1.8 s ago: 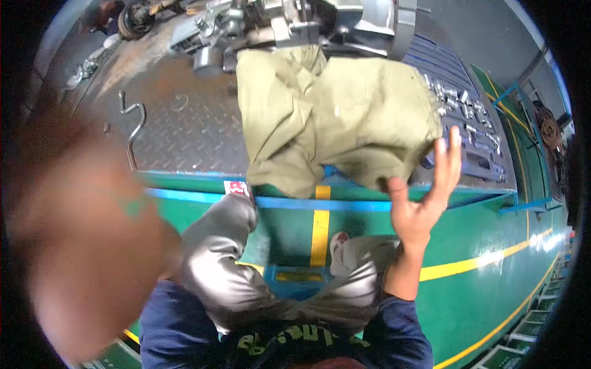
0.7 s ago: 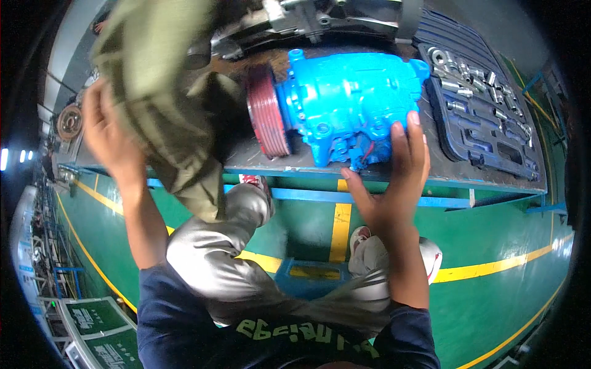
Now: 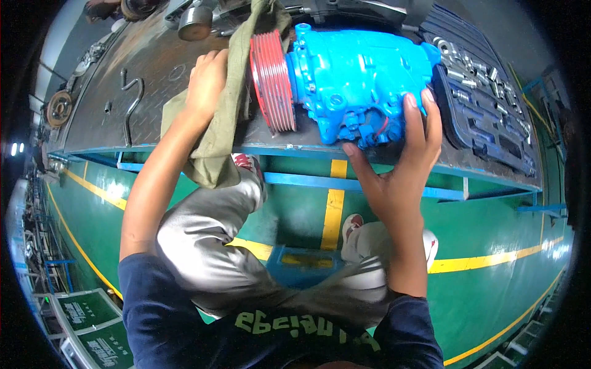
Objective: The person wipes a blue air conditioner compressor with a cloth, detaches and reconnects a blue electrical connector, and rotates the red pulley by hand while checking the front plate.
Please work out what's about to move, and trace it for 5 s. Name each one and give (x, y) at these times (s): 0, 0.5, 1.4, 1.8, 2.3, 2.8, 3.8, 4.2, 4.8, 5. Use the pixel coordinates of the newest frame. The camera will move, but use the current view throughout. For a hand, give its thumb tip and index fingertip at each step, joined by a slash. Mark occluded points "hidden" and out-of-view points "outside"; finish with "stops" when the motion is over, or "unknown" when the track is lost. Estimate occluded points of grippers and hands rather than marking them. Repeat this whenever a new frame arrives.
olive green cloth: (226, 115) (211, 124) (208, 128) (206, 127) (204, 112) stops
blue compressor with red pulley: (346, 83) (346, 83) (346, 83) (346, 83) (346, 83) (346, 83) (365, 74) (368, 75) (360, 80) (365, 80)
blue electrical connector: hidden (361, 143) (360, 155) (366, 154) (384, 138) (374, 141) (350, 148) (346, 157) (352, 157) (355, 152)
left hand: (227, 70)/(226, 55) (230, 74)/(233, 58) (231, 73)/(232, 62) (234, 71)/(236, 59) (282, 50)/(277, 33) (383, 154)/(380, 127) (346, 148)/(358, 132) (339, 145)/(351, 126) (344, 149)/(357, 135) (354, 153)/(357, 135)
right hand: (357, 144)/(412, 95) (344, 162)/(367, 164) (352, 169)/(366, 179) (356, 169)/(370, 161) (402, 133)/(369, 128) (389, 145)/(368, 143) (347, 154)/(333, 149) (341, 168)/(330, 168) (343, 169)/(333, 173) (346, 166)/(339, 166)

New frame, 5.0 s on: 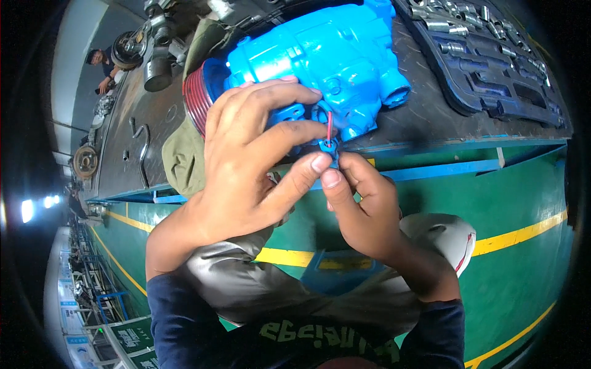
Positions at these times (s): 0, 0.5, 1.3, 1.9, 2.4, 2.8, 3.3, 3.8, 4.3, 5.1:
blue compressor with red pulley: (305, 74) (302, 61) (294, 62) (299, 75) (330, 85) (332, 95) (332, 99) (332, 100) (337, 104) (329, 94)
blue electrical connector: (331, 155) (348, 153) (373, 150) (352, 150) (331, 150) (323, 142) (327, 151) (326, 146) (329, 158) (338, 170)
left hand: (317, 160)/(317, 138) (345, 144)/(342, 131) (355, 146)/(350, 130) (316, 142)/(322, 124) (315, 137)/(315, 123) (302, 133)/(301, 116) (305, 141)/(300, 122) (301, 135)/(298, 116) (307, 147)/(298, 127) (295, 150)/(308, 114)
right hand: (322, 173)/(321, 173) (367, 159)/(350, 154) (375, 147)/(367, 174) (329, 147)/(325, 160) (321, 163)/(323, 163) (313, 160)/(309, 153) (317, 169)/(313, 156) (311, 165)/(313, 169) (320, 179)/(317, 165) (320, 188)/(342, 172)

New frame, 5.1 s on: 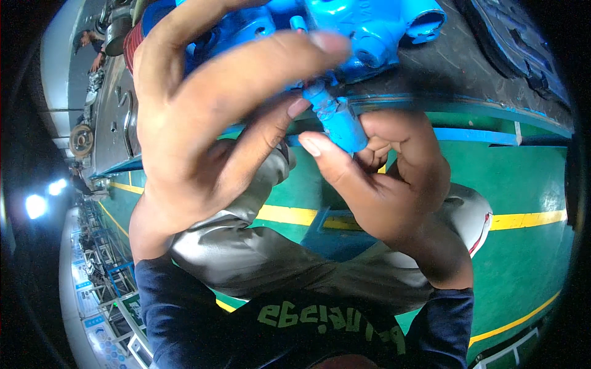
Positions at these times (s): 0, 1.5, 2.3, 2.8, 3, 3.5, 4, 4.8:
olive green cloth: (152, 120) (152, 120) (152, 120) (152, 120) (152, 120) (178, 130) (158, 97) (158, 97)
blue compressor with red pulley: (328, 20) outside (272, 3) (261, 5) (267, 5) (324, 12) (287, 9) (296, 25)
blue electrical connector: (343, 125) (368, 125) (352, 193) (392, 165) (424, 147) (413, 142) (395, 148) (410, 172)
left hand: (278, 97)/(290, 40) (289, 90)/(300, 65) (329, 194)/(316, 132) (300, 149)/(332, 128) (164, 67)/(127, 4) (197, 45)/(205, 19) (112, 78)/(157, 9) (252, 115)/(155, 31)
right hand: (319, 150)/(348, 128) (356, 179)/(343, 139) (352, 200)/(354, 171) (376, 188)/(391, 165) (426, 170)/(439, 147) (405, 158)/(423, 136) (392, 168)/(408, 152) (398, 195)/(419, 152)

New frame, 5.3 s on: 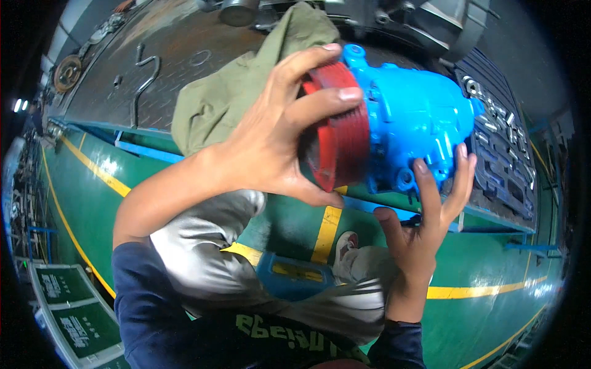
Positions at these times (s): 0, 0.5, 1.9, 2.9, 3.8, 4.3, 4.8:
blue compressor with red pulley: (392, 125) (405, 122) (417, 142) (393, 124) (390, 127) (404, 129) (425, 139)
left hand: (329, 201)/(360, 89) (337, 195)/(374, 104) (350, 217)/(387, 155) (348, 126)/(339, 107) (296, 46)/(331, 85) (374, 31)/(366, 68) (427, 150)/(394, 139)
right hand: (373, 206)/(412, 162) (403, 189)/(433, 157) (437, 223)/(448, 183) (359, 213)/(459, 146) (393, 198)/(416, 157) (404, 199)/(418, 175) (397, 223)/(426, 183)

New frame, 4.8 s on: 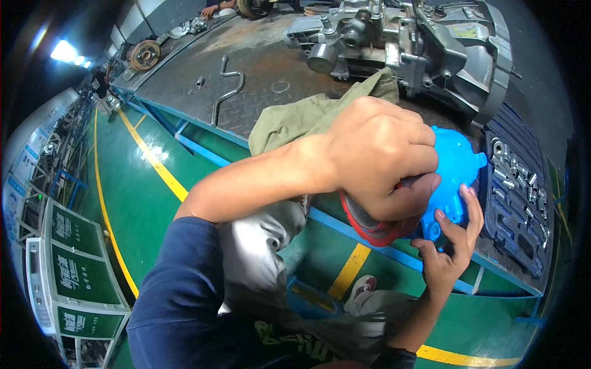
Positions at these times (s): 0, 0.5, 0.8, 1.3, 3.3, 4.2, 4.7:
blue compressor with red pulley: (439, 180) (463, 180) (465, 183) (478, 205) (349, 133) (402, 160) (405, 174)
left hand: (428, 178)/(406, 169) (432, 220)/(421, 196) (429, 232)/(418, 208) (458, 228)/(441, 205) (318, 41)/(328, 58) (341, 120)/(336, 131) (377, 139)/(381, 124)
right hand: (407, 243)/(435, 214) (400, 235)/(433, 230) (414, 235)/(425, 238) (403, 237)/(418, 237) (374, 276)/(374, 281) (338, 283)/(340, 285) (392, 264)/(397, 253)

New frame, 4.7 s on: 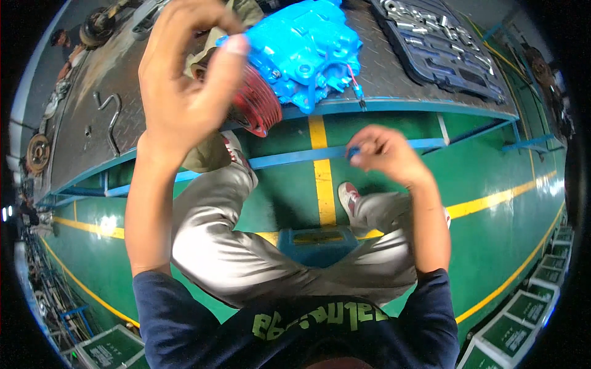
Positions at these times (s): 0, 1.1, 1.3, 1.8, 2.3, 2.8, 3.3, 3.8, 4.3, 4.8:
blue compressor with red pulley: (291, 60) (325, 42) (326, 41) (328, 37) (320, 36) (314, 36) (317, 43) (314, 45) stops
blue electrical connector: (353, 153) (377, 118) (378, 113) (368, 117) (372, 121) (369, 126) (369, 126) (369, 125) (368, 127) (364, 121)
left hand: (239, 47)/(234, 31) (327, 87)/(340, 74) (326, 86)/(337, 72) (325, 87)/(338, 72) (324, 88)/(340, 76) (322, 91)/(336, 81) (325, 99)/(343, 89) (329, 107)/(345, 97) (329, 106)/(345, 97) (333, 112)/(345, 102)
right hand: (352, 160)/(350, 148) (361, 132)/(376, 102) (361, 126)/(366, 101) (359, 130)/(356, 104) (366, 133)/(360, 110) (366, 137)/(360, 118) (366, 133)/(360, 119) (367, 138)/(361, 120) (361, 139)/(360, 116) (369, 125)/(361, 117)

